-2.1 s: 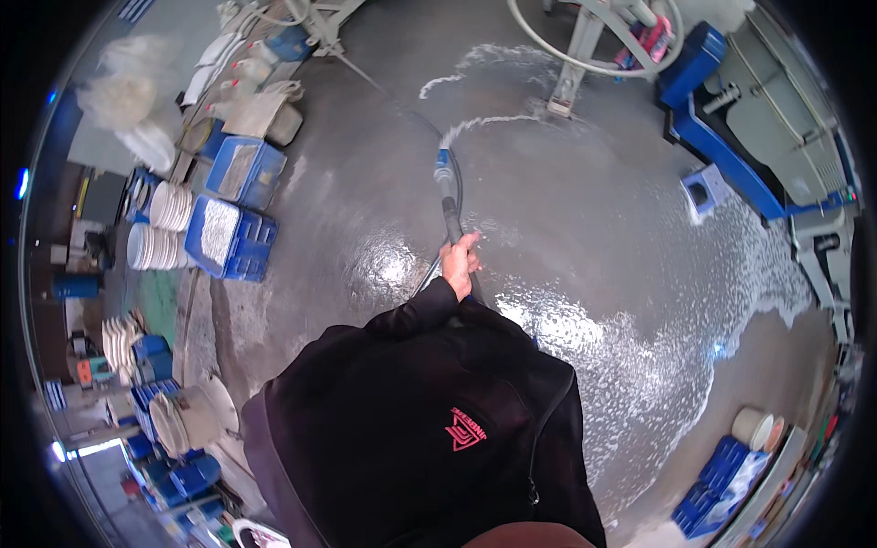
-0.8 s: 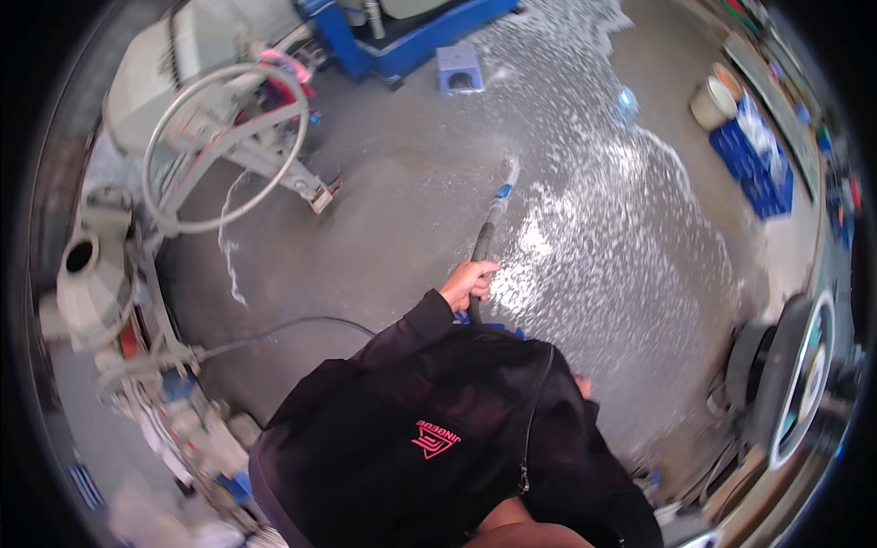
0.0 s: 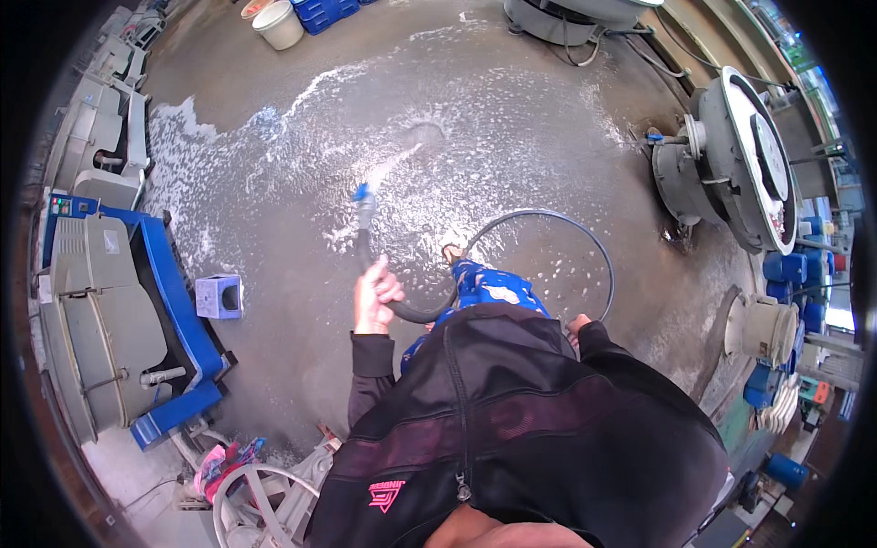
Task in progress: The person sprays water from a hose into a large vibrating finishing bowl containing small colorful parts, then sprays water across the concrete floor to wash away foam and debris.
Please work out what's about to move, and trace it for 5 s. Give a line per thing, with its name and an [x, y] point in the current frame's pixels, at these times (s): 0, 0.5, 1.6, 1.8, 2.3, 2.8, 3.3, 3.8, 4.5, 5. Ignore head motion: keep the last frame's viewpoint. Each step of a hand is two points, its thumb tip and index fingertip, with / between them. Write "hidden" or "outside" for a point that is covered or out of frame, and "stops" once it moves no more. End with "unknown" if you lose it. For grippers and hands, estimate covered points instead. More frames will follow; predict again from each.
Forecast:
dark grey water hose with blue valve nozzle: [364, 247] [276, 240] [236, 184] [237, 182] [228, 174] [170, 129] [163, 156] [173, 186] [243, 348] [290, 423]
left hand: [382, 256]/[377, 279] [298, 225]/[308, 242] [221, 175]/[225, 185] [214, 174]/[217, 185] [211, 155]/[212, 165] [187, 118]/[189, 126] [179, 141]/[182, 147] [181, 173]/[184, 180] [245, 328]/[248, 327] [288, 402]/[289, 398]
right hand: [568, 322]/[567, 328] [506, 209]/[504, 212] [398, 198]/[401, 202] [413, 197]/[415, 201] [366, 157]/[373, 161] [349, 132]/[353, 137] [325, 116]/[330, 120] [331, 129]/[336, 132] [254, 169]/[260, 173] [286, 218]/[295, 215]

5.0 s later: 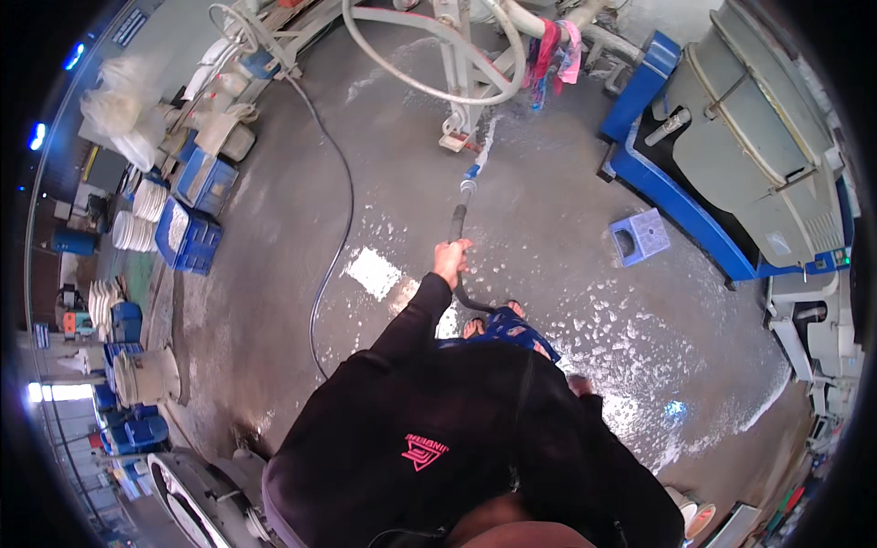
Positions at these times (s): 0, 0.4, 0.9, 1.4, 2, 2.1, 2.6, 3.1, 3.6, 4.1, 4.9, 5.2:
dark grey water hose with blue valve nozzle: [458, 221] [473, 170] [444, 189] [374, 171] [319, 113] [322, 106] [331, 66] [348, 80] [390, 124] [374, 153] [280, 493] [254, 490]
left hand: [467, 243]/[469, 247] [482, 193]/[480, 195] [455, 206]/[452, 213] [391, 185]/[385, 190] [329, 121]/[326, 126] [330, 116]/[328, 121] [334, 75]/[329, 79] [347, 86]/[349, 93] [371, 128]/[371, 122] [368, 157]/[380, 140] [289, 491]/[294, 499] [262, 499]/[266, 501]
right hand: [572, 375]/[564, 380] [579, 301]/[575, 298] [582, 309]/[579, 313] [550, 212]/[548, 216] [468, 205]/[469, 211] [477, 210]/[475, 215] [419, 135]/[419, 139] [370, 267]/[375, 270] [263, 233]/[267, 234] [261, 261]/[263, 259] [245, 266]/[248, 266] [221, 302]/[224, 303]

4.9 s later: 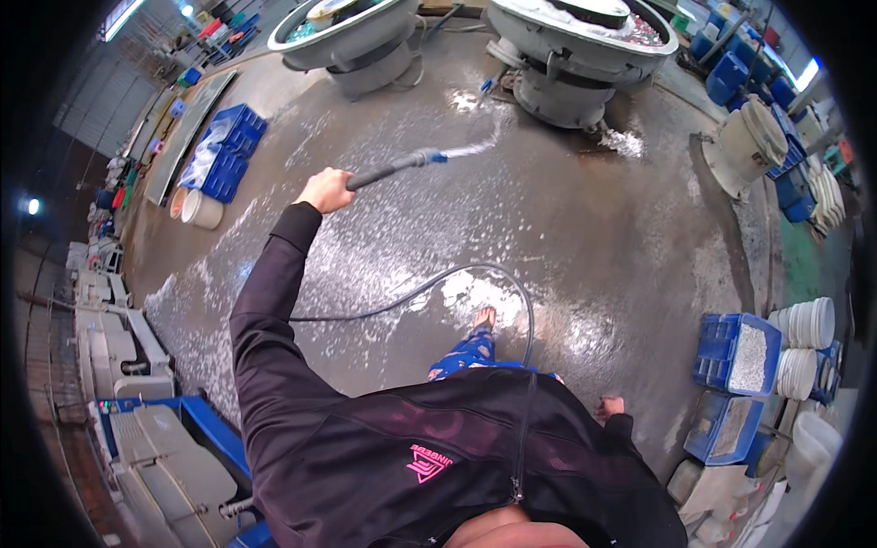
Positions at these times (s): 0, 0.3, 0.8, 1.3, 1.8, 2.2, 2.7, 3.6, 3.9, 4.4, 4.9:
dark grey water hose with blue valve nozzle: [374, 174] [455, 127] [594, 132] [658, 170] [678, 158] [694, 88] [666, 31] [656, 39] [655, 41] stops
left hand: [349, 194]/[350, 182] [428, 128]/[430, 126] [569, 130]/[573, 127] [641, 172]/[643, 168] [682, 163]/[672, 162] [706, 113]/[692, 109] [702, 48]/[694, 46] [683, 51]/[679, 54] [685, 54]/[680, 56] [681, 51]/[679, 57] [688, 57]/[683, 59]
right hand: [602, 397]/[599, 397] [618, 357]/[617, 353] [643, 179]/[651, 158] [694, 184]/[700, 166] [698, 150]/[698, 144] [684, 51]/[685, 51] [629, 0]/[635, 12] [621, 9]/[614, 13] [618, 13]/[613, 16] [618, 19]/[611, 23] [624, 20]/[616, 24]

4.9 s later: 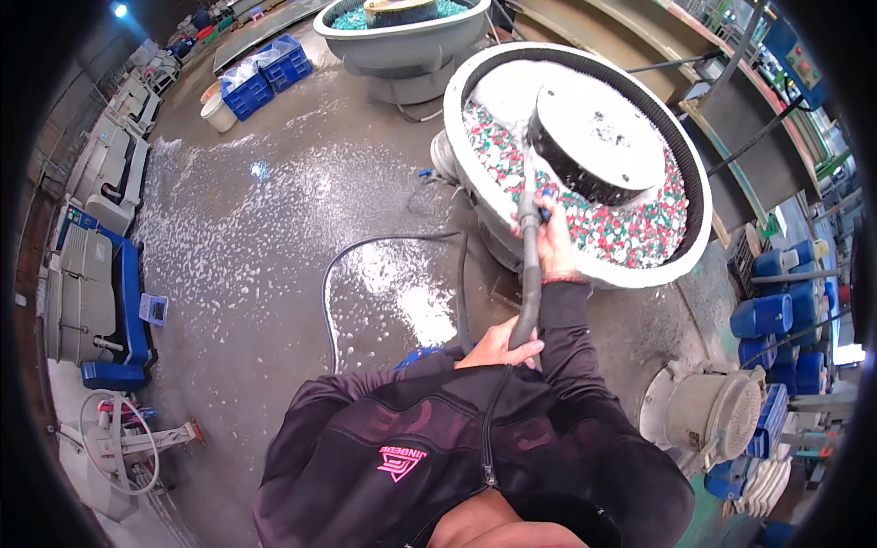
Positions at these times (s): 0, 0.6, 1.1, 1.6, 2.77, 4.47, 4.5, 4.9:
dark grey water hose with blue valve nozzle: [532, 281] [516, 275] [529, 289] [596, 327] [531, 281] [521, 272] stops
left hand: [545, 343]/[536, 338] [531, 337]/[522, 332] [536, 346]/[530, 341] [577, 380]/[569, 371] [544, 346]/[537, 337] [531, 335]/[524, 330] [531, 335]/[523, 331] [526, 343]/[518, 334]
right hand: [542, 198]/[531, 197] [518, 185]/[510, 183] [538, 209]/[529, 210] [638, 269]/[633, 259] [527, 200]/[523, 196] [531, 192]/[524, 188] [533, 193]/[525, 189] [524, 189]/[517, 185]

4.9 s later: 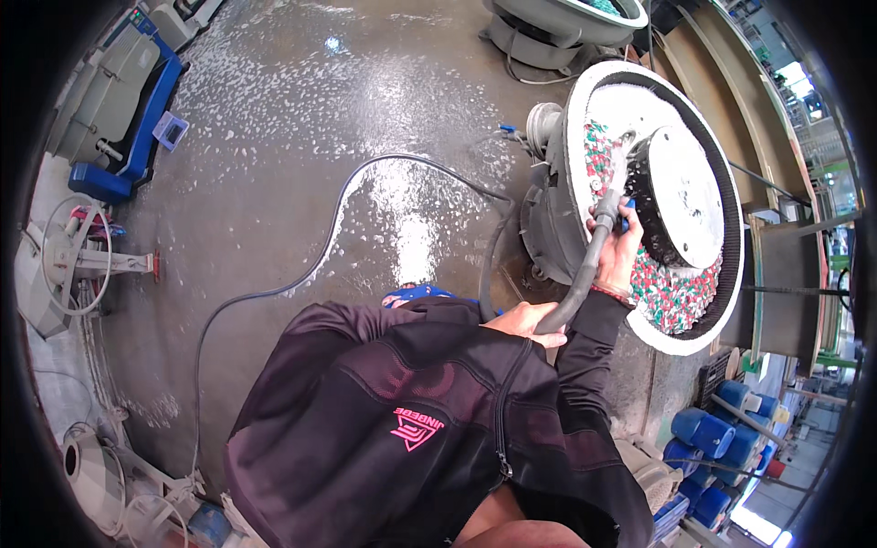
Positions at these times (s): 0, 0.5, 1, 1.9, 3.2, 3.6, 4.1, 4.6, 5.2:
dark grey water hose with blue valve nozzle: [585, 277] [581, 278] [571, 275] [619, 376] [680, 473] [712, 446] [739, 405] [749, 379] [753, 368]
left hand: [565, 341]/[559, 328] [563, 340]/[558, 330] [569, 328]/[560, 322] [598, 420]/[595, 410] [666, 502]/[664, 498] [704, 477]/[703, 473] [737, 432]/[735, 429] [752, 401]/[749, 399] [754, 389]/[750, 386]
right hand: [623, 207]/[616, 198] [619, 206]/[612, 198] [607, 214]/[607, 208] [662, 329]/[657, 319] [713, 425]/[712, 417] [734, 400]/[730, 389] [751, 361]/[747, 354] [758, 338]/[752, 330] [762, 330]/[758, 325]

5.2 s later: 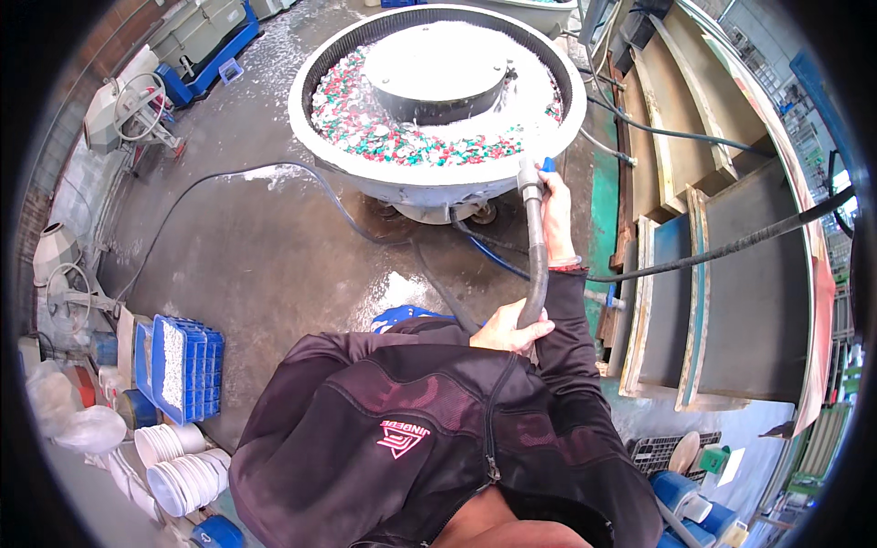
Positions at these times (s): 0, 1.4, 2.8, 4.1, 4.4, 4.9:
dark grey water hose with blue valve nozzle: [539, 263] [546, 274] [501, 255] [340, 273] [337, 283] [328, 292]
left hand: [550, 326]/[540, 319] [553, 343]/[547, 332] [510, 310]/[508, 310] [326, 305]/[330, 310] [319, 317]/[326, 320] [311, 325]/[317, 331]
right hand: [544, 173]/[534, 165] [557, 176]/[549, 165] [514, 190]/[503, 167] [113, 502]/[115, 458] [106, 510]/[110, 470] unknown

